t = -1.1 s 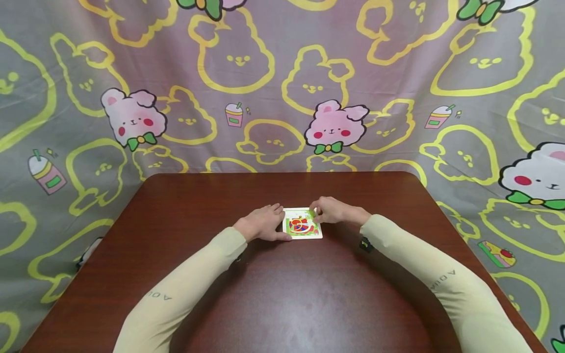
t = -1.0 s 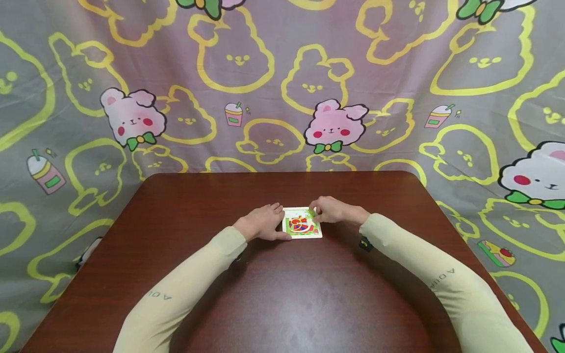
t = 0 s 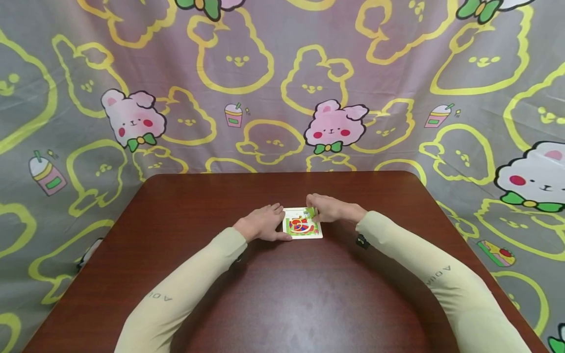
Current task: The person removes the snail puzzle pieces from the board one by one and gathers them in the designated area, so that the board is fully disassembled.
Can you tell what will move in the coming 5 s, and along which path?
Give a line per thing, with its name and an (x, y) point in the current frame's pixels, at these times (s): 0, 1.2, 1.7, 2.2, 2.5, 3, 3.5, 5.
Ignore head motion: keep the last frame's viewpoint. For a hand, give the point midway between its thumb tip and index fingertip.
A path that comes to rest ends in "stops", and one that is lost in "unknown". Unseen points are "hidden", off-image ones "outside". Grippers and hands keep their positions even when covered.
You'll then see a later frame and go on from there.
light green corner puzzle piece: (310, 212) (318, 210) (337, 207) (352, 207) (360, 209) (369, 211) stops
right hand: (310, 215) (318, 207) (336, 204) (352, 203) (361, 205) (370, 208) stops

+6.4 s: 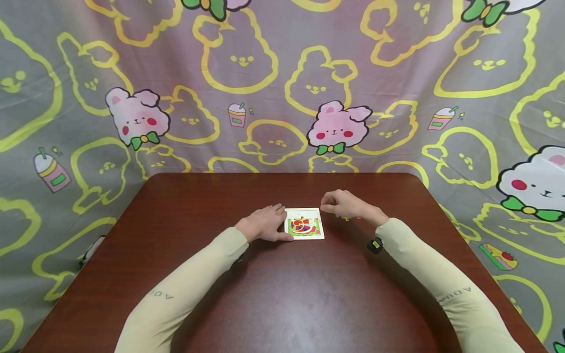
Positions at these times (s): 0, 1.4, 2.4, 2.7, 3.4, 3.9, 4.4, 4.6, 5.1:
right hand: (322, 210) (297, 222) stops

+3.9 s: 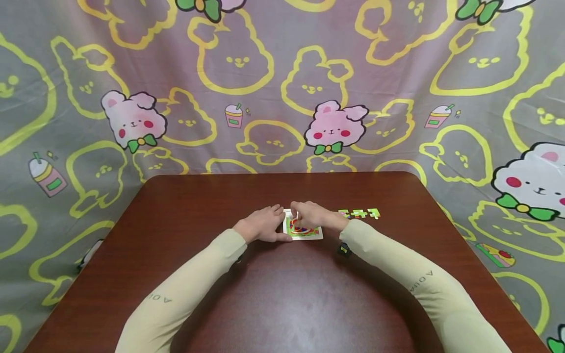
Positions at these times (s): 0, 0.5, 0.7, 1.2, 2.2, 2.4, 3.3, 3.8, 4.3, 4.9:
green and red edge puzzle piece: (292, 224) (293, 224) (292, 224) (292, 224) (292, 225) (292, 224) (294, 221) (295, 216) (313, 209) (341, 216)
right hand: (294, 222) (294, 223) (294, 223) (295, 223) (294, 224) (294, 224) (295, 224) (297, 218) (316, 213) (344, 216)

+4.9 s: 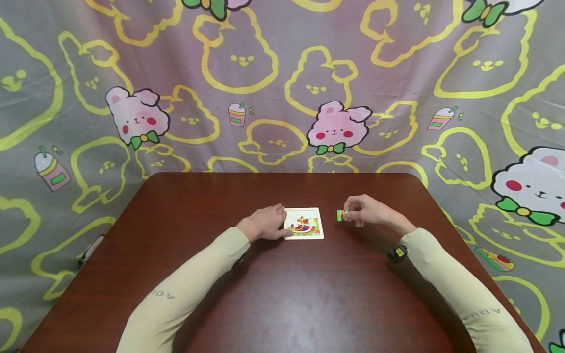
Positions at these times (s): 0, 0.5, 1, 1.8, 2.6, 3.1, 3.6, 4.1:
green and red edge puzzle piece: (343, 216) (356, 223) (351, 229) stops
right hand: (346, 217) (359, 223) (353, 228) (353, 225) (325, 218) (312, 218) (305, 223) (304, 224)

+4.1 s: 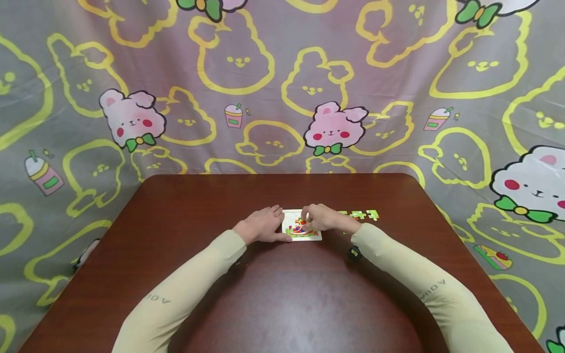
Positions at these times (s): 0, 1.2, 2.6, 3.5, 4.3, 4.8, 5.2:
red and purple center puzzle piece: (301, 225) (301, 221) (332, 216) (362, 224) (365, 229) stops
right hand: (302, 225) (301, 223) (334, 216) (364, 222) (365, 226) (364, 226) (357, 221)

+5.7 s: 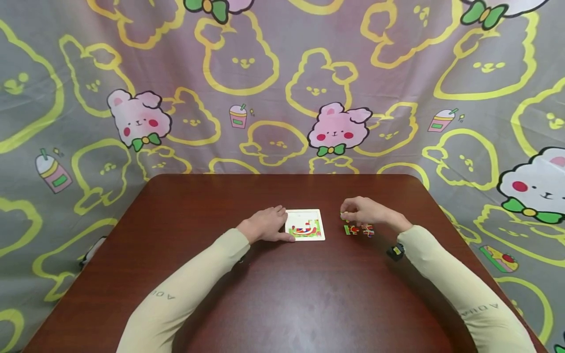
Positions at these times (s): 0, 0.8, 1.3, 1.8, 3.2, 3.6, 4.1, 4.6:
white and green edge puzzle piece: (315, 225) (315, 225) (315, 225) (314, 224) (314, 222) (313, 220) (324, 218) (343, 218)
right hand: (342, 218) (322, 220) (317, 225) (316, 226) (314, 228) (315, 226) (327, 222) (346, 223)

